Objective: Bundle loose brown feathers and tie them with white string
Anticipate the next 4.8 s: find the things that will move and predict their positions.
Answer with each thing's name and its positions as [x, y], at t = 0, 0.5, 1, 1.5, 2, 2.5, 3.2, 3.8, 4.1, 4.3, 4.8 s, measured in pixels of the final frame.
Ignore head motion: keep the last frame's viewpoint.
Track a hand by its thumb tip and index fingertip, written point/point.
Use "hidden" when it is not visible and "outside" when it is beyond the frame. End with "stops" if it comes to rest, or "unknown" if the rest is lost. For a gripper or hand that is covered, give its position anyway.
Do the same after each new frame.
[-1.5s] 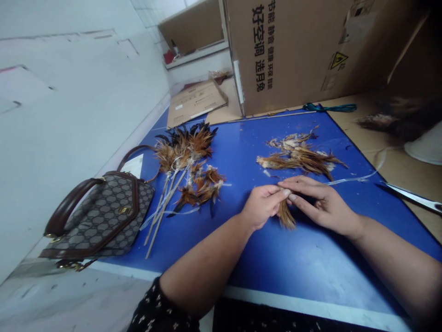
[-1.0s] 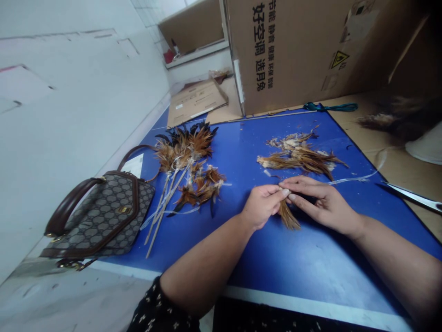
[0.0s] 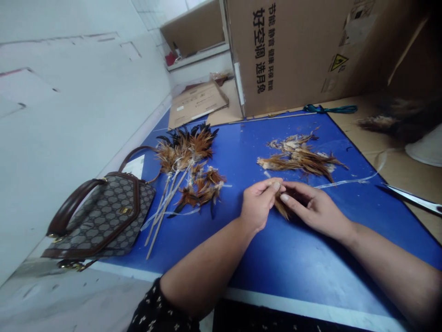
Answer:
small bundle of brown feathers: [281, 201] [291, 196] [295, 205] [287, 205] [286, 213] stops
left hand: [281, 182]/[282, 180] [286, 186]/[289, 182] [294, 194]/[297, 198] [292, 191]/[290, 201] [297, 199]/[298, 206] [296, 197]/[294, 208] [294, 194]/[292, 206] stops
right hand: [283, 198]/[275, 186] [287, 194]/[285, 202] [289, 199]/[282, 209] [294, 193]/[285, 181] [293, 196]/[283, 187] [294, 195]/[282, 186] [295, 195]/[282, 184] [296, 197]/[280, 183] [295, 197]/[280, 187] [296, 195]/[283, 181] [295, 196]/[281, 189]

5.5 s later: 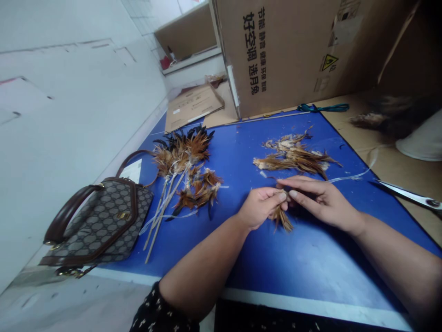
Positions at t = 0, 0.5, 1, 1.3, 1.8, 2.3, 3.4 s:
small bundle of brown feathers: [280, 211] [286, 217] [282, 205] [280, 206] [281, 207] [282, 207] [257, 184]
left hand: [289, 194]/[287, 207] [295, 201]/[292, 213] [285, 189]/[285, 200] [285, 189]/[288, 199] [286, 190]/[288, 201] [288, 192]/[287, 201] [258, 171]/[262, 172]
right hand: [291, 195]/[277, 184] [294, 199]/[288, 202] [289, 190]/[280, 180] [288, 190]/[278, 183] [288, 192]/[279, 184] [288, 195]/[277, 183] [286, 197]/[279, 196]

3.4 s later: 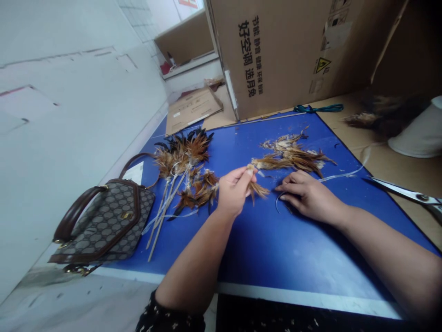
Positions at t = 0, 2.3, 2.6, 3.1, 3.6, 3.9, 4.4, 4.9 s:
small bundle of brown feathers: [254, 183] [276, 198] [286, 211] [280, 199] [273, 193] [286, 206] [275, 190] [270, 189]
white string: [336, 176] [339, 174] [340, 173] [340, 171] [337, 175] [338, 175] [339, 181] [334, 188]
left hand: [255, 170]/[258, 171] [277, 196]/[281, 204] [286, 212]/[285, 222] [285, 196]/[288, 201] [274, 189]/[276, 195] [284, 208]/[286, 216] [279, 189]/[278, 195] [274, 185]/[274, 188]
right hand: [282, 195]/[276, 194] [288, 202]/[288, 205] [289, 209]/[291, 212] [288, 192]/[289, 195] [285, 203]/[280, 204] [290, 198]/[292, 205] [282, 199]/[285, 205] [281, 199]/[287, 209]

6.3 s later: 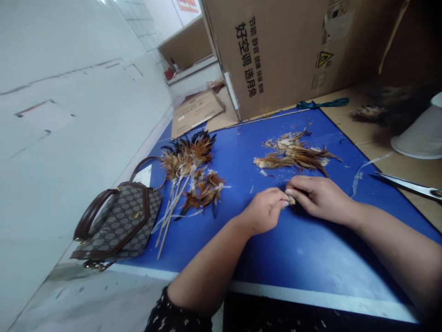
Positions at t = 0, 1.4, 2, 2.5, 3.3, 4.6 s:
small bundle of brown feathers: [289, 200] [292, 201] [272, 186] [268, 183] [272, 186] [283, 197]
white string: [356, 183] [351, 179] [338, 185] [336, 173] [337, 184] [343, 185]
left hand: [287, 202]/[290, 208] [288, 204]/[295, 207] [278, 182]/[276, 186] [270, 177]/[270, 182] [275, 181]/[274, 187] [291, 198]/[286, 200]
right hand: [289, 192]/[293, 198] [290, 190]/[293, 197] [281, 202]/[285, 211] [282, 196]/[275, 183] [283, 197]/[280, 199] [283, 185]/[287, 189]

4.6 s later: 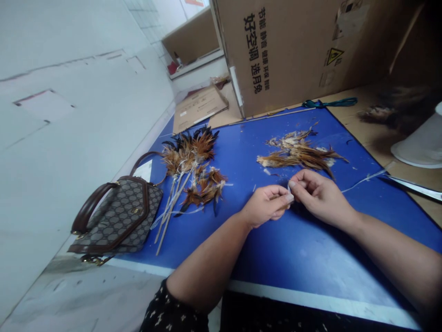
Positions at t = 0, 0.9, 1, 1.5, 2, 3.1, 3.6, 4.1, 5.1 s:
small bundle of brown feathers: [287, 196] [297, 216] [293, 212] [287, 202] [283, 198] [283, 193] [284, 193] [280, 190] [279, 188]
white string: [352, 186] [357, 174] [374, 171] [360, 179] [353, 181] [351, 179] [344, 175] [318, 166] [318, 173]
left hand: [296, 198]/[290, 200] [311, 211]/[304, 219] [304, 202]/[299, 210] [296, 194]/[295, 200] [294, 193]/[289, 196] [286, 188]/[288, 187] [286, 190]/[290, 188] [281, 183]/[280, 186] [278, 182]/[275, 185]
right hand: [288, 184]/[292, 188] [299, 189]/[292, 187] [306, 186]/[303, 185] [300, 193]/[297, 196] [296, 199]/[294, 201] [290, 192]/[291, 192] [291, 195]/[290, 194] [294, 194]/[292, 192] [287, 195]/[301, 206]

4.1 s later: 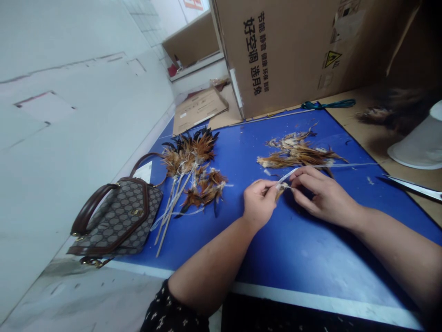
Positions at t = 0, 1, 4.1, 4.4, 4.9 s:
small bundle of brown feathers: [280, 190] [279, 189] [273, 194] [276, 196] [280, 202]
white string: [318, 166] [318, 173] [323, 187] stops
large metal scissors: [428, 192] [428, 192] hidden [341, 246] [335, 241]
left hand: [282, 184]/[280, 186] [278, 183]/[276, 186] [284, 190]/[275, 203] [288, 194]/[281, 203] [288, 199]/[293, 208]
right hand: [295, 194]/[293, 192] [287, 196]/[302, 206] unknown

